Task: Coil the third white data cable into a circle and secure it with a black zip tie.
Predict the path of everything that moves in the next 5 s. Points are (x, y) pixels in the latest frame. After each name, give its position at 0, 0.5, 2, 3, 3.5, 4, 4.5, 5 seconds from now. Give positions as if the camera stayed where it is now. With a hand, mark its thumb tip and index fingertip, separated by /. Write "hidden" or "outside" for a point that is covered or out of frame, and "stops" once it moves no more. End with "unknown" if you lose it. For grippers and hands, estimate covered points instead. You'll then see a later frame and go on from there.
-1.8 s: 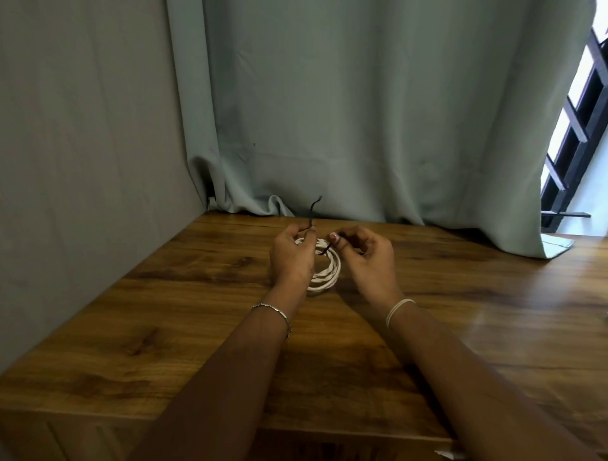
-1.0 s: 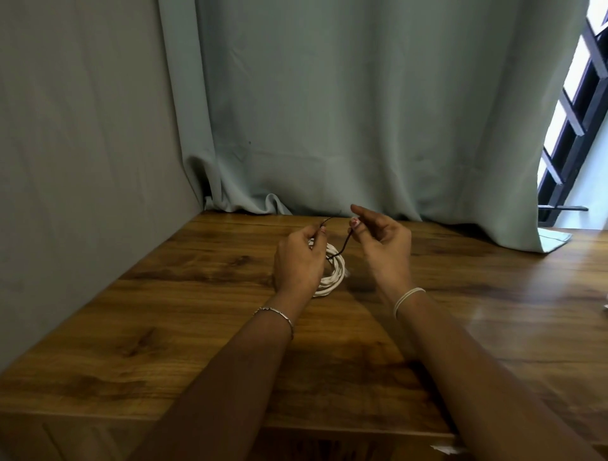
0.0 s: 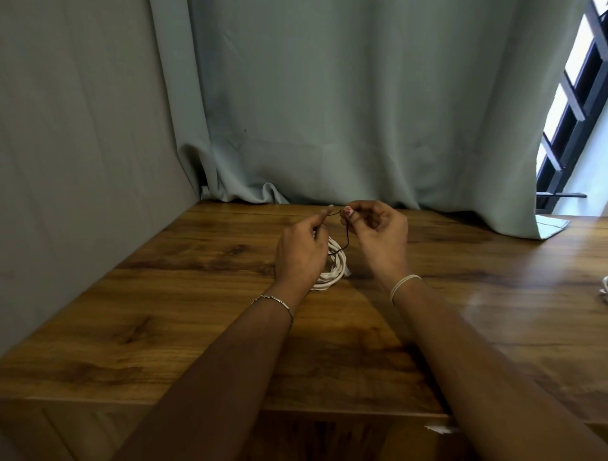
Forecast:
coiled white data cable: (328, 264) (327, 264) (330, 267) (349, 281) (373, 284) (369, 271) (358, 255) (348, 247)
black zip tie: (346, 242) (347, 244) (345, 248) (378, 223) (386, 234) (378, 237) (358, 237) (342, 230)
left hand: (321, 221)/(330, 203) (323, 220)/(330, 207) (338, 217)/(340, 215) (357, 245)/(362, 256) (376, 253)/(380, 258) (373, 249)/(378, 238) (360, 236)/(358, 221) (347, 228)/(339, 219)
right hand: (347, 212)/(348, 205) (345, 215)/(343, 209) (338, 221)/(340, 214) (404, 188)/(408, 192) (402, 209)/(405, 213) (390, 227)/(393, 229) (358, 251)/(369, 261) (370, 219)/(362, 221)

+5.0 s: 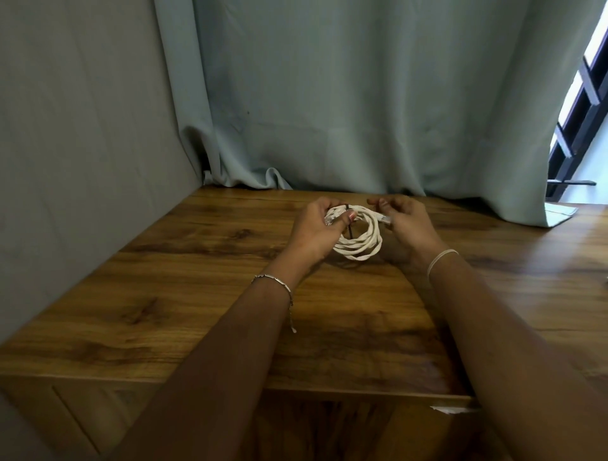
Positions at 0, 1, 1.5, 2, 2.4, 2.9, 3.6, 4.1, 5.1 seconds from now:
coiled white data cable: (354, 232) (338, 241) (337, 245) (351, 244) (354, 242) (346, 236) (350, 237) (355, 238) (462, 252)
black zip tie: (348, 215) (336, 230) (337, 233) (364, 205) (363, 219) (354, 218) (352, 224) (356, 218) (436, 241)
left hand: (353, 213)/(345, 204) (347, 223)/(347, 218) (339, 228)/(343, 223) (361, 228)/(355, 219) (360, 234)/(355, 217) (354, 225)/(346, 211) (359, 241)/(351, 212) (359, 228)/(352, 218) (456, 240)/(436, 230)
right hand: (376, 204)/(368, 205) (338, 239)/(342, 212) (338, 226)/(338, 216) (358, 211)/(363, 204) (360, 212)/(361, 213) (353, 211)/(346, 224) (352, 216)/(356, 218) (360, 212)/(362, 220) (493, 259)/(486, 259)

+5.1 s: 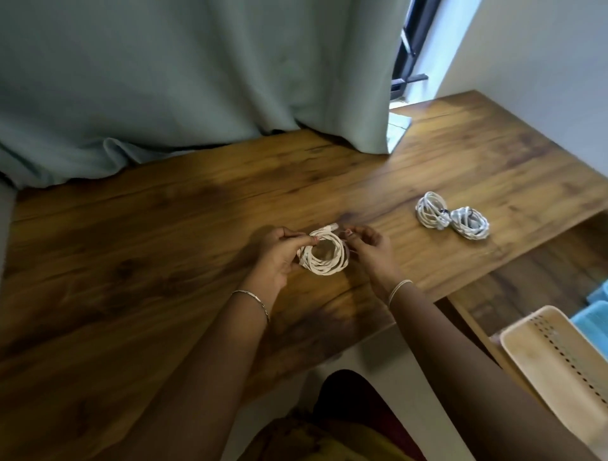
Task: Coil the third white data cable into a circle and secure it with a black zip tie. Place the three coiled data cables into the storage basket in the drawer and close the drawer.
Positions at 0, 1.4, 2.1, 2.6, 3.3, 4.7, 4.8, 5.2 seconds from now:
coiled white data cable: (324, 252) (390, 206) (395, 218) (483, 265) (573, 381) (548, 407) stops
black zip tie: (306, 245) hidden (383, 205) (458, 264) (579, 359) (557, 401) stops
coiled white data cable: (432, 211) (422, 210) (449, 215) (537, 286) outside outside outside outside
left hand: (320, 241)/(304, 235) (385, 199)/(376, 195) (388, 212)/(379, 207) (477, 250)/(468, 246) (580, 368)/(574, 356) (558, 360)/(565, 358) (553, 344)/(564, 345) (515, 264)/(521, 264)
right hand: (346, 236)/(343, 233) (435, 198)/(439, 206) (461, 205)/(465, 218) (554, 282)/(555, 300) outside outside outside (565, 270)/(560, 265)

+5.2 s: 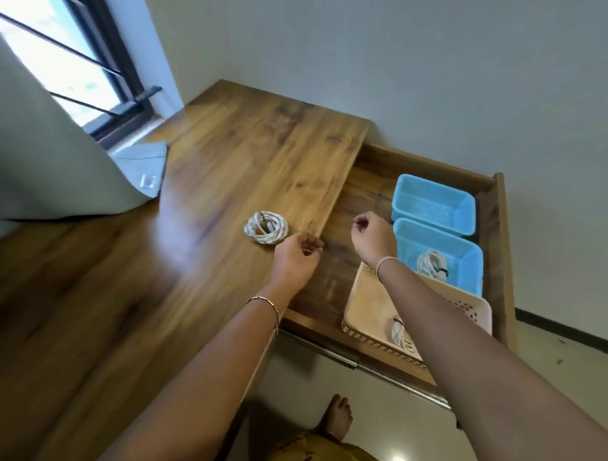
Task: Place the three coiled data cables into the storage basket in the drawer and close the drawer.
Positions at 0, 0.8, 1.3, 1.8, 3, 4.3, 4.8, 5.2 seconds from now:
coiled white data cable: (266, 227) (263, 230) (368, 197) (443, 200) (449, 207) (449, 207) hidden hidden
wooden drawer: (404, 266) (404, 266) (404, 266) (404, 266) (405, 270) (358, 256) (326, 247) (325, 244)
left hand: (318, 250)/(321, 247) (256, 225)/(247, 221) (347, 202)/(340, 196) (383, 211)/(384, 208) (391, 254)/(395, 248) (324, 279)/(284, 248) (320, 301)/(278, 246) (288, 302)/(277, 247)
right hand: (357, 226)/(352, 222) (266, 220)/(270, 220) (376, 199)/(377, 193) (447, 204)/(453, 207) (512, 274)/(518, 275) (399, 280)/(389, 285) (318, 238)/(330, 258) (289, 253)/(311, 249)

